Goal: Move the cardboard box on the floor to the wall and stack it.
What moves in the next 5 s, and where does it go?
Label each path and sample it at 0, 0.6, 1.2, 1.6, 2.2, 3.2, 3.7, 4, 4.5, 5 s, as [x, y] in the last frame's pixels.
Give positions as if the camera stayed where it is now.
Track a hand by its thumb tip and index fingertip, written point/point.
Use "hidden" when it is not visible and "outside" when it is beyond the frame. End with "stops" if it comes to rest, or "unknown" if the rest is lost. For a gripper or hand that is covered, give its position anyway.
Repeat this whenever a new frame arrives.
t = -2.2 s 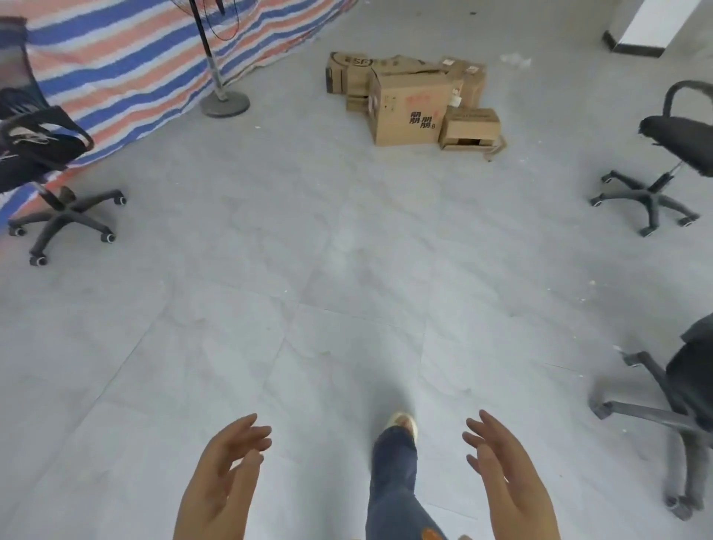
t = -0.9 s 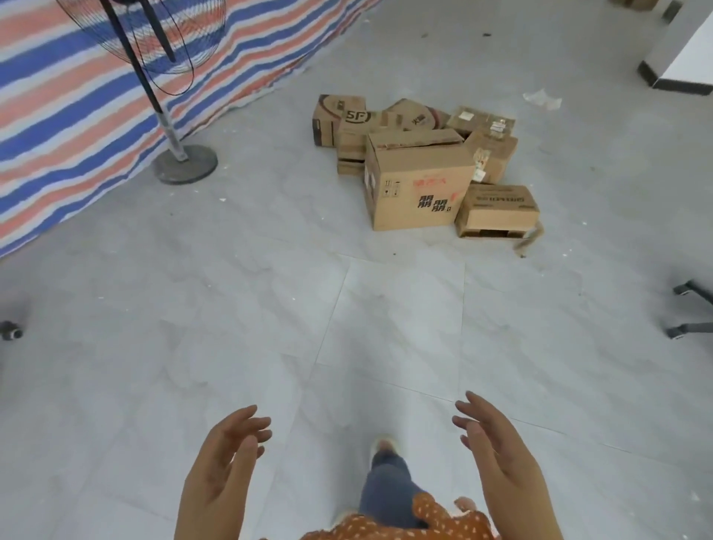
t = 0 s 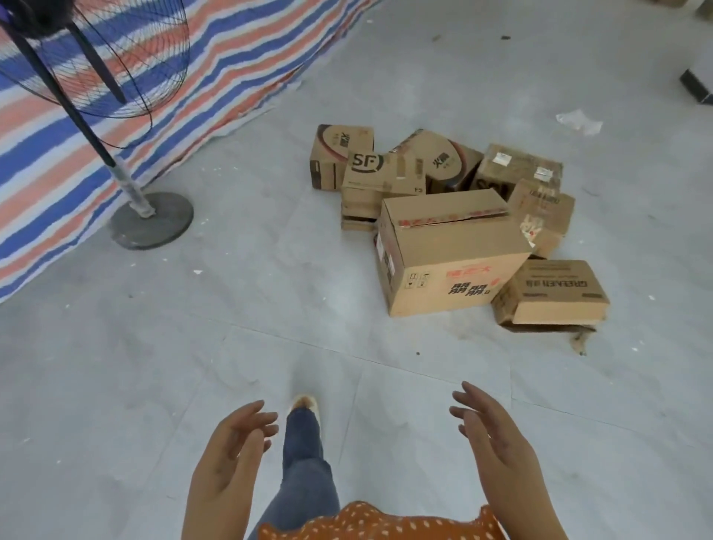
cardboard box with red-lettered tape: [450, 252] [450, 252] [450, 252] [453, 254] [437, 241] [403, 148] [313, 185] [255, 249] outside outside
left hand: [251, 438]/[266, 415] [295, 188]/[305, 176] [379, 151]/[385, 148] [395, 197]/[388, 200] [405, 175]/[407, 178] [348, 91]/[348, 96] [255, 158]/[253, 167] [193, 272]/[193, 283] outside unknown
right hand: [467, 421]/[459, 392] [410, 211]/[413, 205] [452, 200]/[454, 200] [418, 257]/[426, 268] [445, 234]/[444, 232] [476, 118]/[470, 124] [396, 130]/[386, 139] [349, 170]/[338, 173] [205, 438]/[199, 464] outside

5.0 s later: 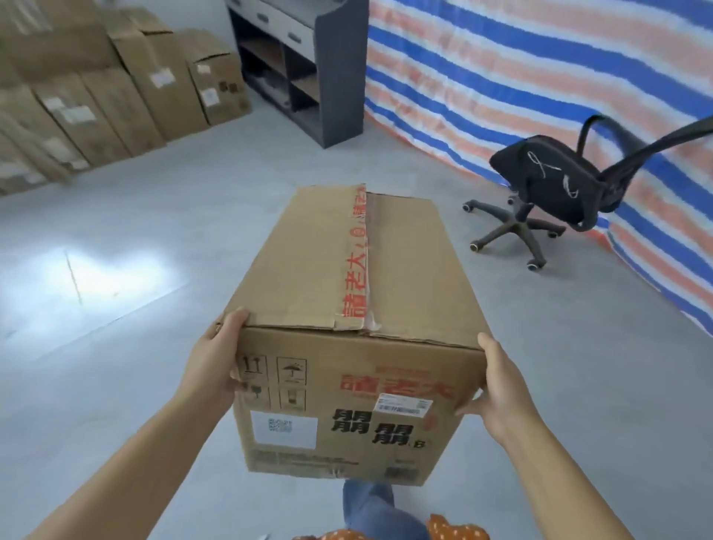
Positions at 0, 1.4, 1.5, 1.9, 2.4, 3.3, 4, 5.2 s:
cardboard box with red-lettered tape: [356, 325] [200, 51] [206, 40] [212, 19] outside outside outside outside
left hand: [247, 308]/[255, 311] [130, 27]/[135, 30] [137, 20]/[143, 23] outside outside outside outside outside
right hand: [478, 340]/[456, 346] [248, 18]/[236, 22] [250, 9]/[240, 12] outside outside outside outside outside

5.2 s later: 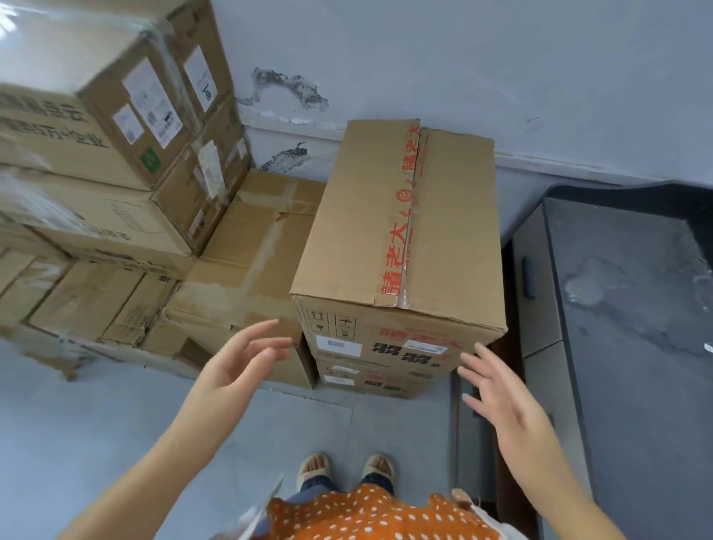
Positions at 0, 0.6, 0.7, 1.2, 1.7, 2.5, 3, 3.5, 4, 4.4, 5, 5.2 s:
left hand: [272, 350]/[284, 325] [257, 378]/[286, 341] [213, 367]/[262, 338] [164, 477]/[249, 438] unknown
right hand: [486, 391]/[471, 342] [428, 481]/[448, 426] [374, 537]/[418, 477] outside unknown

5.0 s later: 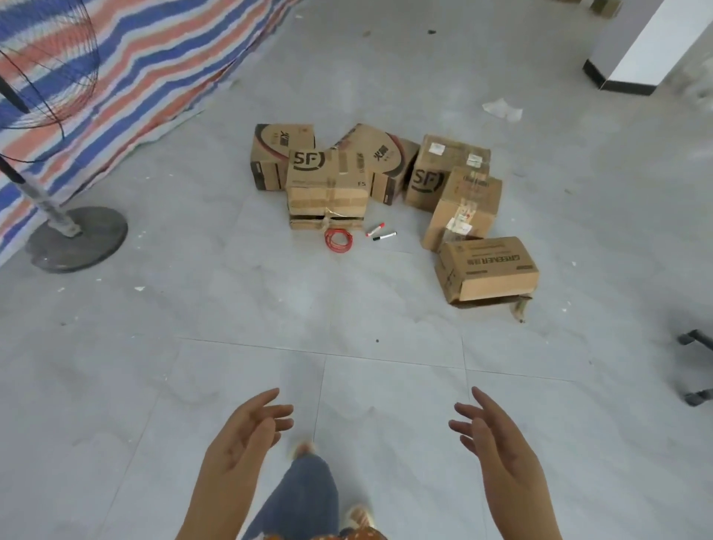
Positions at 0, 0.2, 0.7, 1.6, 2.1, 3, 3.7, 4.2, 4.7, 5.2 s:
SF Express F5 cardboard box: [328, 186] [328, 186] [328, 186] [328, 186] [328, 186] [334, 161] [302, 114] [323, 227] [353, 442] outside
left hand: [279, 413]/[291, 392] [304, 314]/[312, 302] [322, 161]/[332, 148] [364, 107]/[365, 100] [354, 159]/[352, 164] [333, 161]/[328, 161] [342, 102]/[327, 103] [422, 204]/[408, 210] [527, 398]/[530, 427] outside
right hand: [474, 420]/[465, 389] [456, 329]/[449, 303] [430, 170]/[426, 152] [412, 84]/[406, 80] [376, 125]/[373, 128] [351, 126]/[345, 127] [336, 52]/[329, 46] [339, 121]/[326, 125] [297, 276]/[282, 302] outside

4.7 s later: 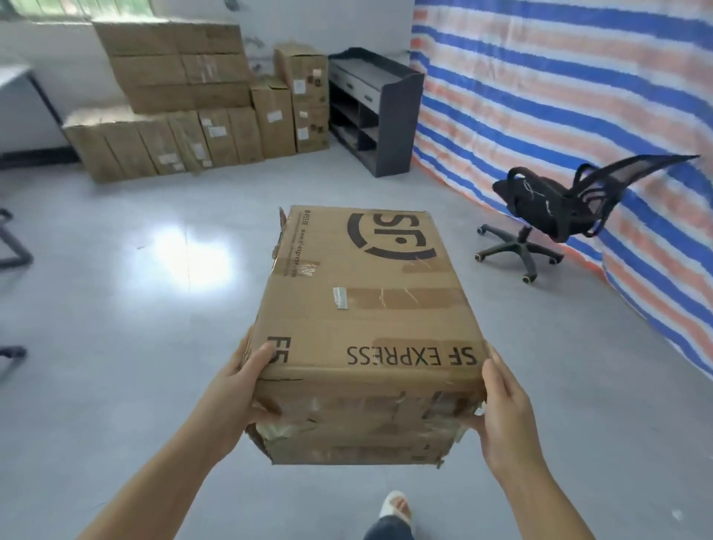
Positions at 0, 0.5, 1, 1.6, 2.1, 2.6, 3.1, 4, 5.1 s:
SF Express F5 cardboard box: [365, 328] [359, 209] [335, 149] [320, 106] [310, 79] [290, 49] [280, 29] [262, 25] [257, 51]
left hand: [274, 340]/[274, 320] [307, 200]/[304, 187] [295, 126]/[295, 118] [291, 89]/[287, 84] [286, 64]/[280, 63] [266, 36]/[262, 31] [260, 18]/[257, 12] [243, 11]/[240, 8] [244, 43]/[245, 52]
right hand: [487, 355]/[474, 332] [440, 191]/[430, 183] [388, 125]/[381, 122] [359, 86]/[354, 84] [343, 62]/[337, 60] [318, 40]/[314, 37] [305, 24]/[301, 20] [282, 19]/[282, 17] [277, 45]/[277, 45]

